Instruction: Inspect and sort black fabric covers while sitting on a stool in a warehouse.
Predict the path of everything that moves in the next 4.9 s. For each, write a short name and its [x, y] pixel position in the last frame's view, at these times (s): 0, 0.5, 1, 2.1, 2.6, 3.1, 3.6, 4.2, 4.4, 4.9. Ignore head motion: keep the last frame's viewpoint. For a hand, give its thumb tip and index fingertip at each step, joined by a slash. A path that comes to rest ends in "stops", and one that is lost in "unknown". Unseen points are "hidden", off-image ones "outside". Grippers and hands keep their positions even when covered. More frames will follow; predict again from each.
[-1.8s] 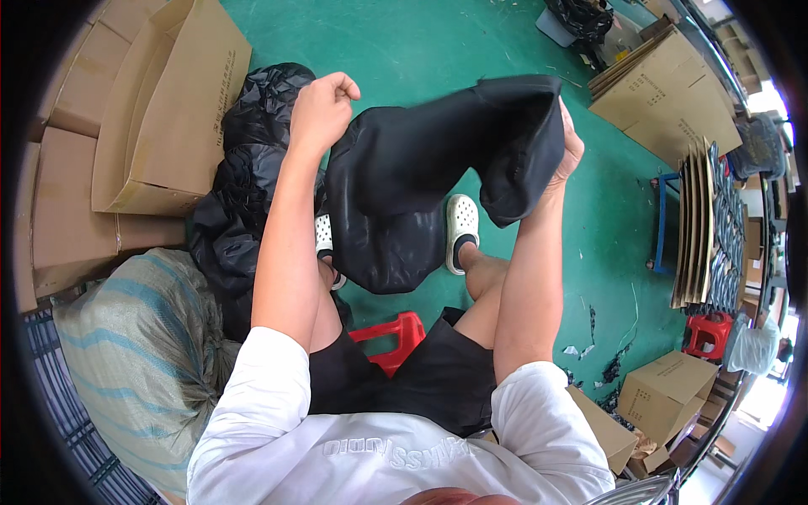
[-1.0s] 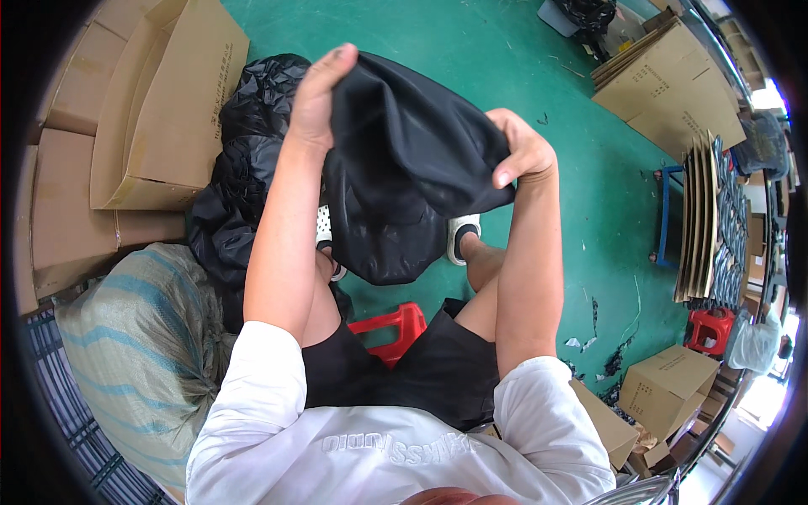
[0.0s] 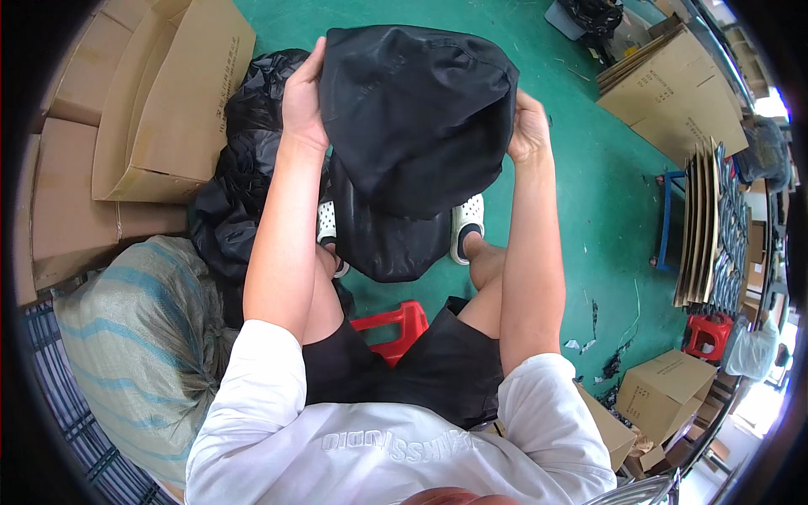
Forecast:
black fabric cover: [419, 116] [406, 119] [377, 219] [386, 197] [390, 190] [392, 188] [394, 190] [360, 194] stops
left hand: [317, 45]/[350, 37] [287, 77]/[325, 74] [275, 185]/[303, 178] [334, 139]/[334, 154] [328, 233]/[334, 240] [348, 264]/[361, 265] [347, 258]/[359, 252] [268, 255]/[277, 254] [243, 258]/[245, 258] [265, 257]/[250, 254]
right hand: [513, 85]/[497, 76] [520, 125]/[510, 100] [469, 162]/[466, 160] [439, 127]/[440, 133] [448, 177]/[439, 180] [464, 212]/[455, 225] [466, 207]/[462, 221] [372, 177]/[382, 168] [367, 236]/[369, 219] [387, 221]/[391, 202]

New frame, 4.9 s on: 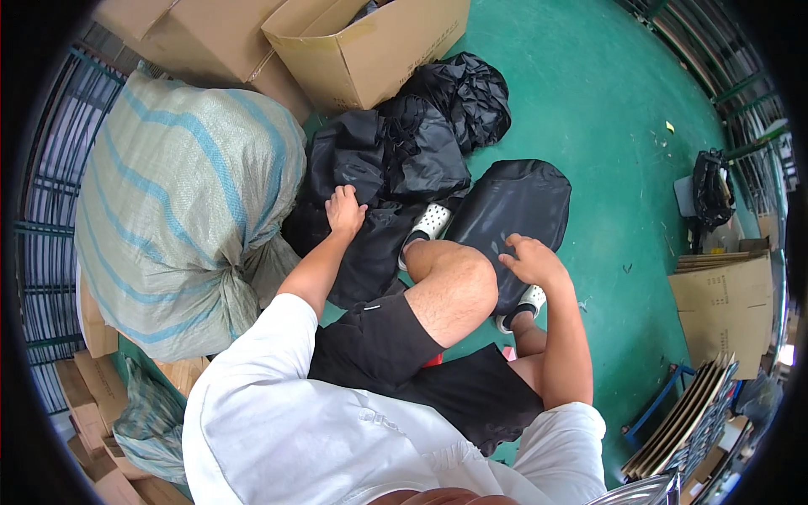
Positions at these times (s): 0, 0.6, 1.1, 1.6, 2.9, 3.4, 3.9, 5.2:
black fabric cover: [346, 158] [348, 162] [353, 120] [573, 243] [590, 276] [597, 219] [587, 220] [560, 230]
left hand: [361, 205]/[352, 192] [340, 181]/[336, 177] [329, 51]/[350, 43] [634, 334]/[634, 325] [591, 214]/[592, 243] [582, 179]/[589, 182] [579, 191]/[591, 183] [565, 165]/[573, 175]
right hand: [503, 257]/[512, 246] [501, 253]/[510, 240] [495, 237]/[505, 226] [627, 213]/[641, 206] [664, 254]/[647, 247] [598, 231]/[595, 242] [470, 440]/[466, 448] [456, 446]/[452, 454]

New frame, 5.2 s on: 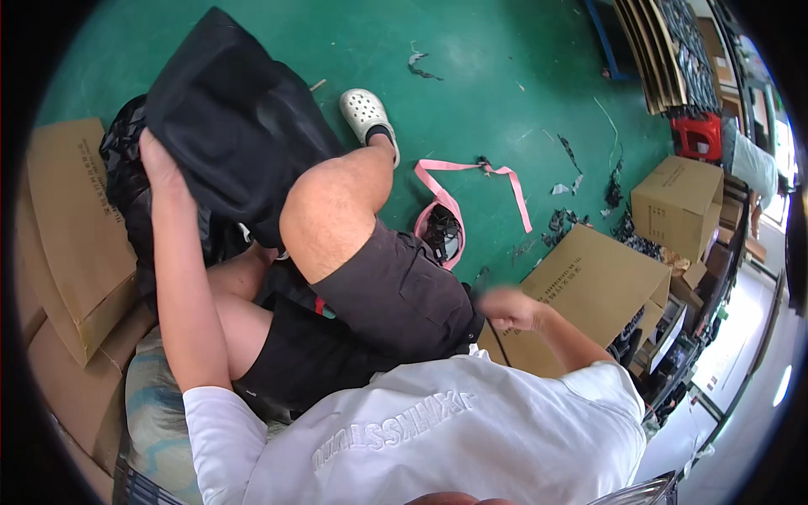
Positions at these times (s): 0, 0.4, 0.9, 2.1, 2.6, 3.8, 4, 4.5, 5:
black fabric cover: [234, 126] [236, 117] [212, 106] [231, 89] [178, 63] [177, 93] [178, 80] [241, 54] [143, 106]
left hand: [166, 105]/[188, 84] [169, 109]/[191, 89] [184, 100]/[191, 76] [213, 80]/[205, 55] [212, 83]/[191, 52] [264, 101]/[262, 73] [233, 82]/[219, 68] [177, 69]/[204, 67] [104, 114]/[122, 81]
right hand: [485, 303]/[491, 311] [511, 344]/[498, 345] [472, 267]/[462, 261] [355, 14]/[362, 23] [215, 72]/[230, 37] [246, 28]/[228, 39] [251, 34]/[236, 12] [259, 35]/[239, 11] [247, 74]/[234, 36]

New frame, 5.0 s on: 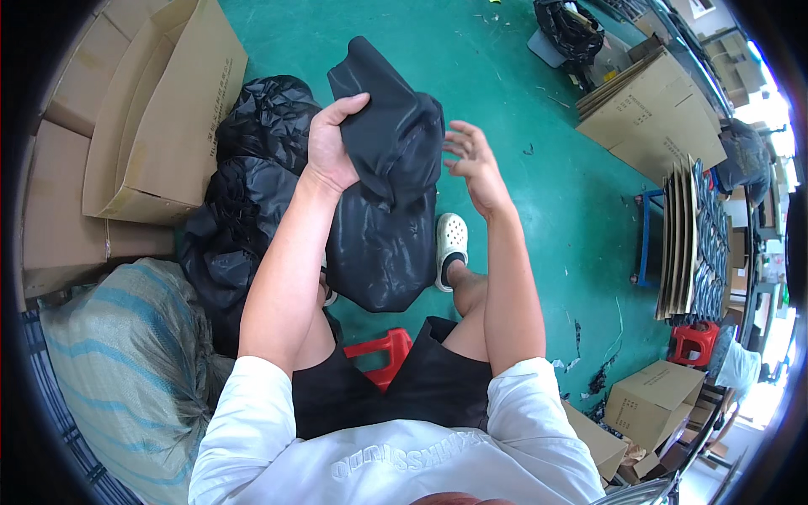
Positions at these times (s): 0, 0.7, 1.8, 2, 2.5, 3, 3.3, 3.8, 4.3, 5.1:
black fabric cover: [391, 129] [394, 180] [436, 165] [426, 157] [419, 146] [416, 146] [416, 145] [413, 144] [413, 144] [371, 264]
left hand: [360, 96]/[391, 92] [360, 117]/[394, 114] [411, 156]/[426, 134] [357, 96]/[386, 77] [341, 90]/[385, 87] [368, 123]/[378, 79] [364, 123]/[377, 78] [361, 123]/[374, 77] [353, 105]/[372, 74] [296, 233]/[317, 207]
right hand: [445, 170]/[444, 132] [425, 194]/[396, 171] [496, 152]/[475, 120] [497, 144]/[474, 120] [506, 132]/[478, 118] [495, 131]/[478, 114] [501, 129]/[475, 115] [496, 131]/[480, 111] [494, 129]/[478, 111] [512, 274]/[480, 252]

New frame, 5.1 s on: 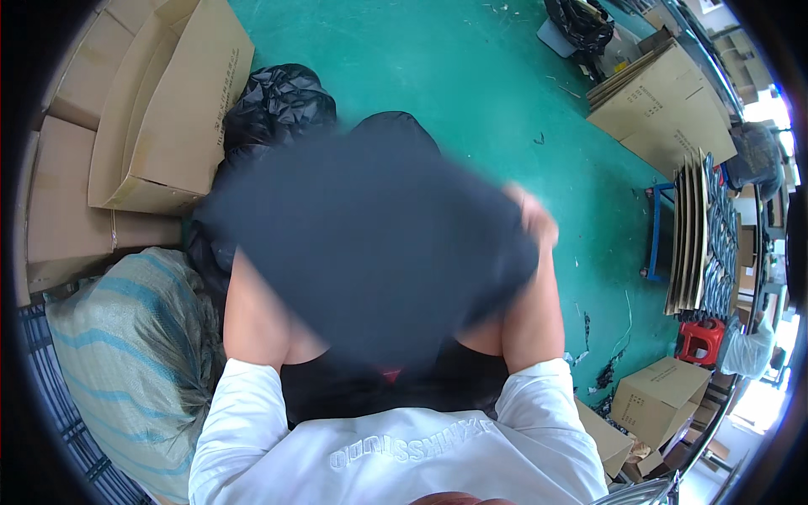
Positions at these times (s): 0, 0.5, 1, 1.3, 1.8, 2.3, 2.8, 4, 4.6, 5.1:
black fabric cover: [379, 246] [370, 413] [395, 200] [388, 183] [392, 201] [383, 204] [387, 201] [384, 209] [385, 208] [384, 215]
left hand: [302, 215]/[324, 189] [254, 377]/[277, 384] [341, 119]/[349, 123] [334, 107]/[339, 100] [334, 138]/[334, 141] [320, 178]/[321, 177] [325, 200]/[324, 198] [334, 251]/[346, 246] [350, 268]/[353, 243] [351, 252]/[356, 248]
right hand: [524, 259]/[491, 235] [486, 363]/[458, 343] [444, 135]/[439, 132] [432, 118]/[424, 104] [438, 142]/[432, 141] [436, 155]/[437, 157] [452, 166]/[441, 172] [439, 262]/[442, 261] [438, 266]/[442, 252] [436, 255]/[435, 247]

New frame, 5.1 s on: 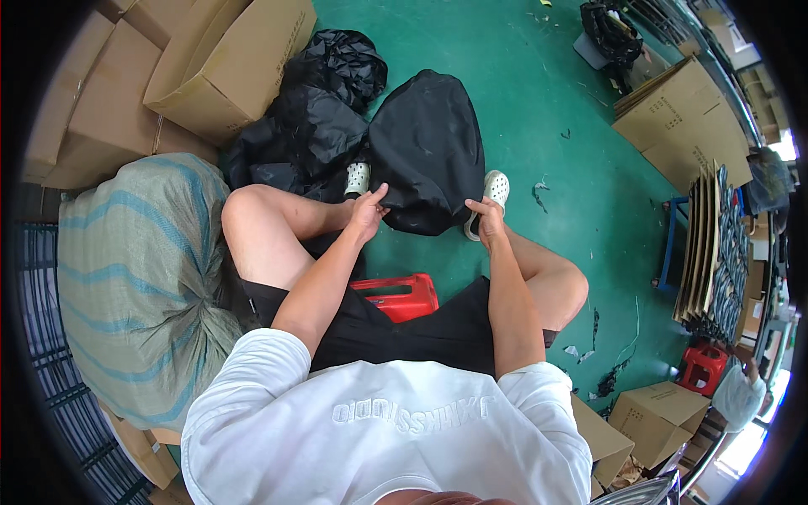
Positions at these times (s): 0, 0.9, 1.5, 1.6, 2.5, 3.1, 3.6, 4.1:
left hand: [388, 186]/[392, 187] [384, 220]/[390, 227] [368, 212]/[372, 217] [362, 198]/[362, 202] [432, 111]/[432, 85] [427, 191]/[413, 161] [427, 208]/[416, 169] [441, 216]/[429, 169]
right hand: [466, 202]/[466, 197] [455, 222]/[450, 224] [467, 227]/[462, 230] [472, 225]/[470, 229] [438, 114]/[448, 95] [379, 229]/[386, 221] [435, 399]/[446, 414] [589, 376]/[591, 377]

